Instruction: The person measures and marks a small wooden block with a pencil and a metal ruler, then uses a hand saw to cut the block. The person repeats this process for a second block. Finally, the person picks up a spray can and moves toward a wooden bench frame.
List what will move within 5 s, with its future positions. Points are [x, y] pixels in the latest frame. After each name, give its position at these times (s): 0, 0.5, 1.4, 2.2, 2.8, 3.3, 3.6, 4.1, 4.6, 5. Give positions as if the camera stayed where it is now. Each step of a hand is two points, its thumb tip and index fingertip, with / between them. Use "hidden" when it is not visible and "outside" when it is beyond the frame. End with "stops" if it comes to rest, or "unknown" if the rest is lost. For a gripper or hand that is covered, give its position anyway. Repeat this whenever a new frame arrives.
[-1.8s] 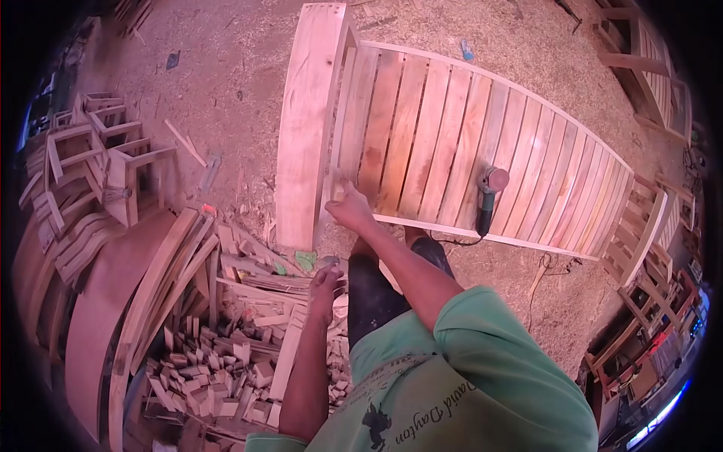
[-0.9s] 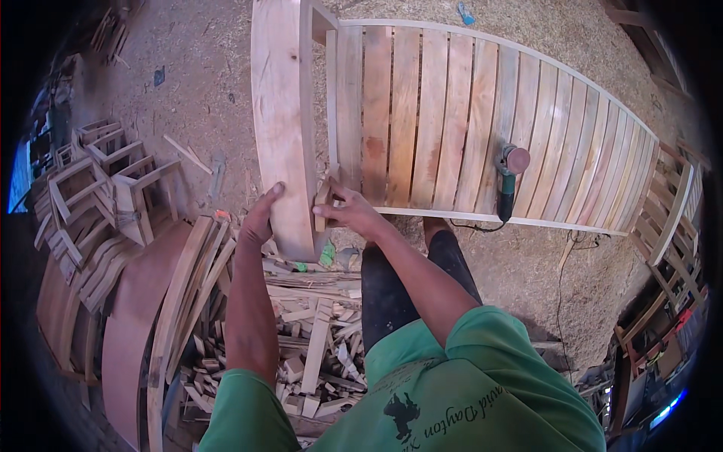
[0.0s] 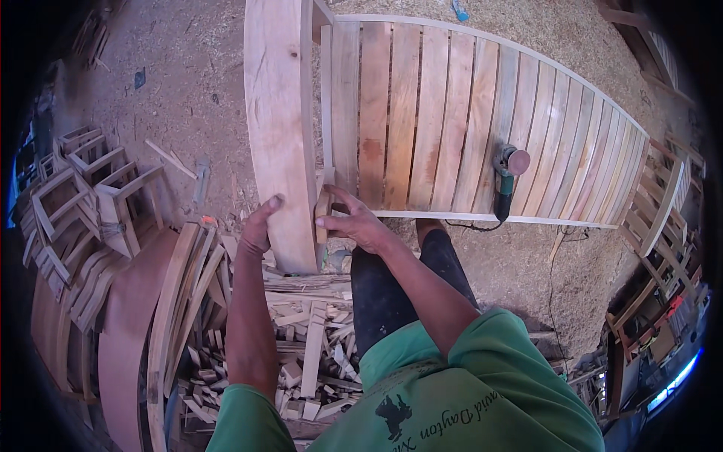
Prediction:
small wooden block: [323, 215] [323, 213] [326, 215] [329, 190] [348, 184] [349, 183] [350, 182] [361, 182] [358, 185] [358, 191]
left hand: [274, 198]/[290, 196] [275, 197]/[291, 193] [290, 212]/[301, 210] [388, 209]/[368, 203] [362, 192]/[342, 185] [347, 184]/[336, 183] [348, 184]/[335, 183] [338, 192]/[334, 192] [354, 200]/[338, 174] [357, 204]/[357, 172]
right hand: [318, 223]/[327, 187] [318, 220]/[327, 188] [322, 221]/[333, 188] [371, 217]/[363, 200] [385, 215]/[379, 202] [389, 211]/[382, 202] [392, 210]/[385, 199] [405, 207]/[390, 201] [379, 216]/[398, 186] [288, 195]/[301, 170]

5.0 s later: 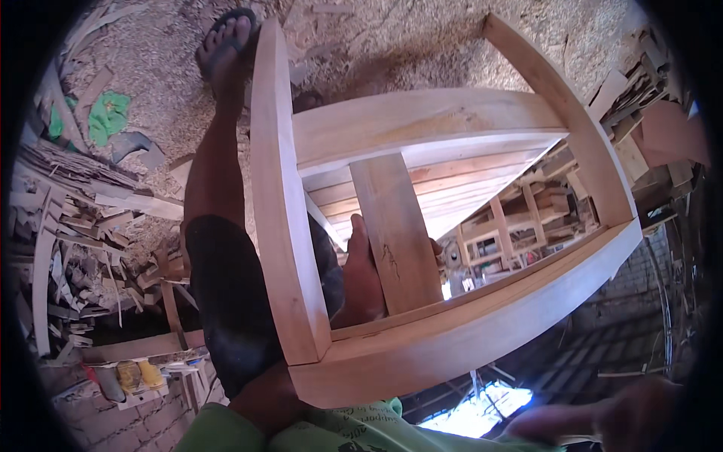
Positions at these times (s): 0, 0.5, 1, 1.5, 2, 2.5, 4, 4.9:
small wooden block: [395, 237] [398, 238] [400, 238] [399, 238] [386, 224] [330, 338] [208, 329] [209, 329]
yellow pencil: hidden hidden [416, 310] [472, 280] [538, 382] [425, 399] hidden hidden
left hand: [351, 220]/[421, 225] [351, 227]/[422, 227] [354, 228]/[422, 226] [352, 229]/[419, 222] [347, 212]/[409, 225] [334, 341]/[337, 322] [208, 329]/[205, 322] [203, 329]/[200, 331]
right hand: [520, 376]/[523, 345] [593, 279]/[583, 245] [465, 308]/[431, 300] [504, 268]/[476, 269] [567, 391]/[572, 376] [444, 403]/[438, 396] [353, 304]/[353, 300] [310, 332]/[311, 327]

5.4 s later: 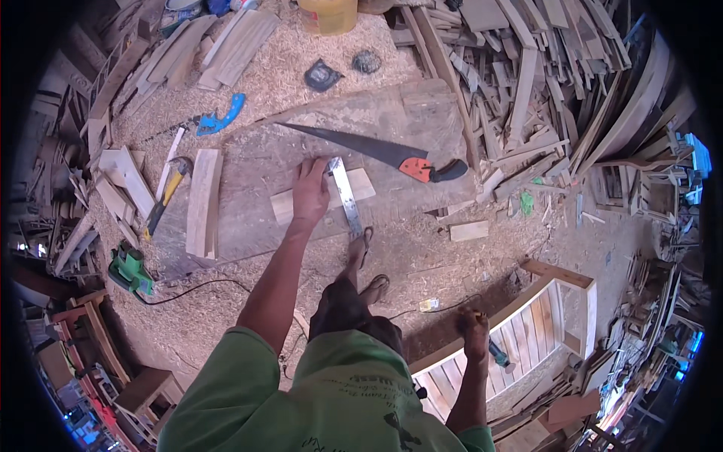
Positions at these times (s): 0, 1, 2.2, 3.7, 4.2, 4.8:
small wooden block: [327, 195] [326, 192] [326, 193] [327, 188] [323, 179] [333, 201]
yellow pencil: [477, 316] [411, 255] [377, 202] hidden hidden hidden
metal try square ruler: [343, 192] [351, 196] [350, 196] [294, 157] [275, 148] [275, 148]
left hand: [321, 179]/[329, 158] [334, 174]/[331, 159] [335, 177]/[332, 160] [276, 165]/[261, 152] [325, 194]/[319, 171] [332, 219]/[323, 182]
right hand: [467, 309]/[462, 310] [420, 250]/[408, 250] [383, 213]/[380, 200] [574, 407]/[595, 381] [598, 375]/[607, 341] [438, 191]/[428, 160]

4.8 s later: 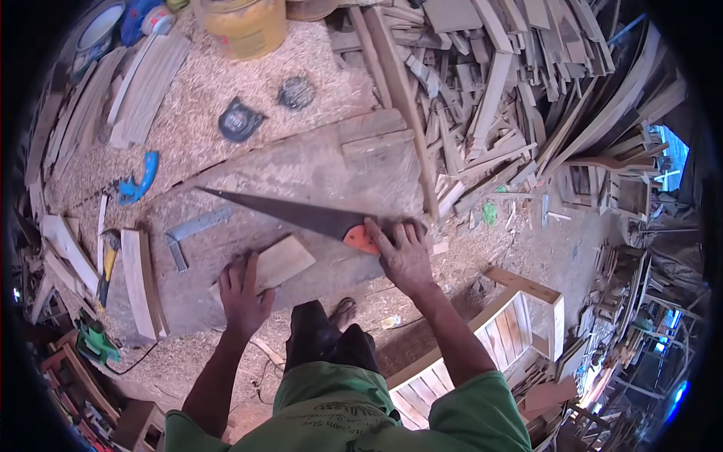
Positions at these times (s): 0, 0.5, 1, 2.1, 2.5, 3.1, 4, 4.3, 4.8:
small wooden block: [269, 269] [371, 164] [379, 154] [374, 163] [371, 165] [375, 162] [369, 157] [375, 155] [376, 160]
hand saw with orange and black handle: [322, 221] [505, 199] [510, 205] [449, 194] [457, 204] [467, 215] [433, 165] [439, 170] [427, 135]
left hand: [270, 291]/[253, 255] [378, 184]/[372, 142] [391, 175]/[382, 135] [399, 137]/[375, 126] [396, 139]/[371, 126] [404, 135]/[377, 123] [398, 148]/[377, 119] [400, 174]/[377, 124] [404, 176]/[381, 127]
right hand: [385, 250]/[371, 219] [497, 289]/[503, 270] [514, 288]/[523, 252] [481, 251]/[473, 237] [495, 262]/[482, 253] [498, 274]/[488, 265] [465, 221]/[456, 222] [470, 225]/[460, 220] [456, 177]/[450, 185]

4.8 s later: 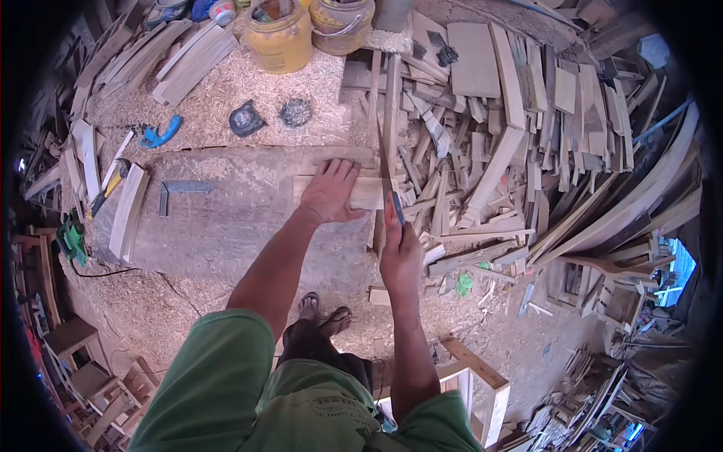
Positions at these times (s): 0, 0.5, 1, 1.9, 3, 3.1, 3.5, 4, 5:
hand saw with orange and black handle: [387, 181] [389, 179] [389, 193] [392, 272] [388, 218] [385, 210] [388, 220] [387, 221] [386, 231]
right hand: [394, 223]/[393, 231] [400, 216]/[398, 225] [400, 233]/[397, 246] [400, 330]/[397, 327] [390, 272]/[392, 267] [389, 257]/[388, 253] [391, 269]/[391, 262] [385, 273]/[391, 264] [382, 277]/[385, 271]

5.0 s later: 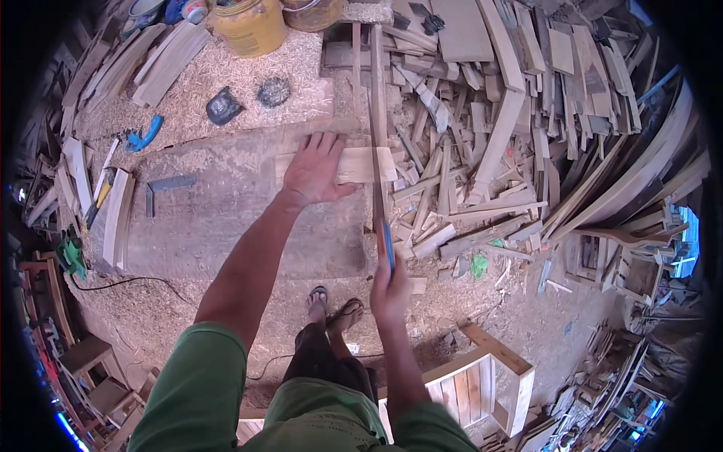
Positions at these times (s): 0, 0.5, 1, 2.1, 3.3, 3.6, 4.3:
hand saw with orange and black handle: [381, 206] [378, 192] [380, 193] [374, 171] [385, 254] [370, 166] [373, 270]
left hand: [353, 187]/[342, 137] [352, 186]/[341, 137] [354, 188]/[342, 137] [348, 186]/[335, 136] [344, 192]/[333, 141] [345, 188]/[334, 137] [337, 188]/[329, 138]
right hand: [382, 257]/[384, 251] [381, 244]/[383, 239] [381, 246]/[385, 237] [378, 217]/[380, 213] [395, 333]/[401, 319] [364, 227]/[374, 224] [375, 340]/[384, 324]

